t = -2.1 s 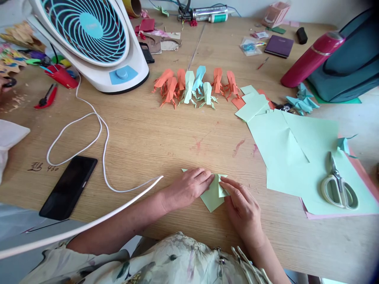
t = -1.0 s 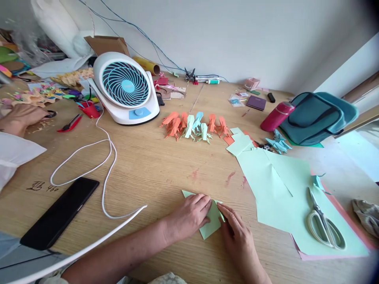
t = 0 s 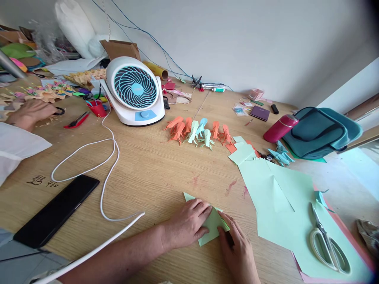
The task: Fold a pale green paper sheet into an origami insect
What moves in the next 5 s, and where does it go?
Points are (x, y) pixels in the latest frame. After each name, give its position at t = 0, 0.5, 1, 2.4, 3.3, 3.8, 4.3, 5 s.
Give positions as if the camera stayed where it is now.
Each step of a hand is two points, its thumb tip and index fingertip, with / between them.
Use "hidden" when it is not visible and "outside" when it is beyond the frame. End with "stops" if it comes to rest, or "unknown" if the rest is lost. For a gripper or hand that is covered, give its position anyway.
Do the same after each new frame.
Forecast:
left hand: (209, 233)/(214, 211) (209, 231)/(214, 210) (208, 230)/(213, 211) (208, 223)/(213, 212) (208, 220)/(215, 210) (208, 219)/(214, 211) (204, 218)/(215, 211) (203, 220)/(215, 211)
right hand: (223, 229)/(218, 213) (223, 231)/(216, 215) (224, 233)/(215, 216) (223, 234)/(212, 217) (222, 235)/(210, 217) (225, 236)/(211, 218) (226, 238)/(211, 220) (226, 239)/(210, 223)

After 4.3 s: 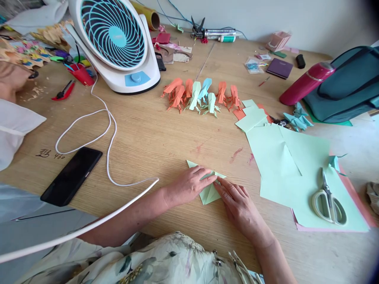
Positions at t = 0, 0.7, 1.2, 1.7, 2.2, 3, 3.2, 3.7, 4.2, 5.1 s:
right hand: (227, 198)/(213, 184) (227, 199)/(212, 187) (219, 206)/(209, 194) (220, 205)/(210, 195) (219, 204)/(209, 195) (221, 202)/(212, 197) stops

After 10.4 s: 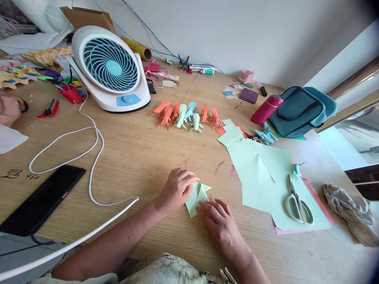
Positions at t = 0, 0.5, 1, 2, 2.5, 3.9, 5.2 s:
left hand: (190, 180)/(200, 180) (194, 192)/(203, 190) (197, 196)/(205, 190) (196, 198)/(205, 192) (199, 202)/(205, 192) (201, 208)/(204, 193) (203, 209)/(205, 194)
right hand: (207, 217)/(195, 208) (207, 217)/(195, 207) (208, 219)/(196, 210) (209, 218)/(196, 210) (209, 220)/(195, 212) (201, 232)/(192, 213) (206, 227)/(198, 209)

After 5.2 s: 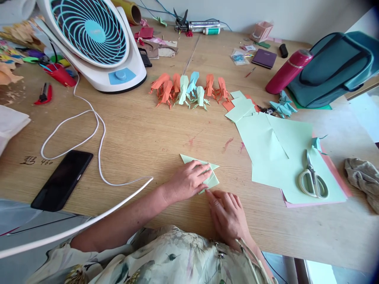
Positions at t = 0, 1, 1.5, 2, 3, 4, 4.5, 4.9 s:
right hand: (214, 203)/(205, 187) (218, 180)/(212, 171) (218, 181)/(212, 171) (217, 181)/(210, 170) (217, 179)/(210, 169) (223, 183)/(213, 175) (228, 185)/(215, 177) (235, 186)/(218, 179)

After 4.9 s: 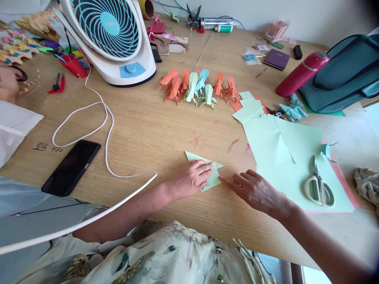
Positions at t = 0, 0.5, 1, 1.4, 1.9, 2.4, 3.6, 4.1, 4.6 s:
pale green folded origami paper: (207, 171) (207, 171) (208, 171) (207, 172) (207, 171) (208, 174) (213, 183) (214, 184) (213, 181)
left hand: (209, 183)/(214, 172) (209, 184)/(214, 171) (209, 185)/(215, 172) (208, 186)/(215, 173) (208, 186)/(216, 172) (212, 180)/(211, 163) (221, 172)/(217, 172) (219, 175)/(211, 176) (219, 170)/(209, 173)
right hand: (238, 186)/(222, 178) (238, 191)/(223, 182) (229, 194)/(222, 183) (228, 197)/(221, 183) (222, 186)/(217, 174) (228, 179)/(224, 176) (221, 173)/(225, 181) (221, 175)/(224, 182) (225, 173)/(228, 182)

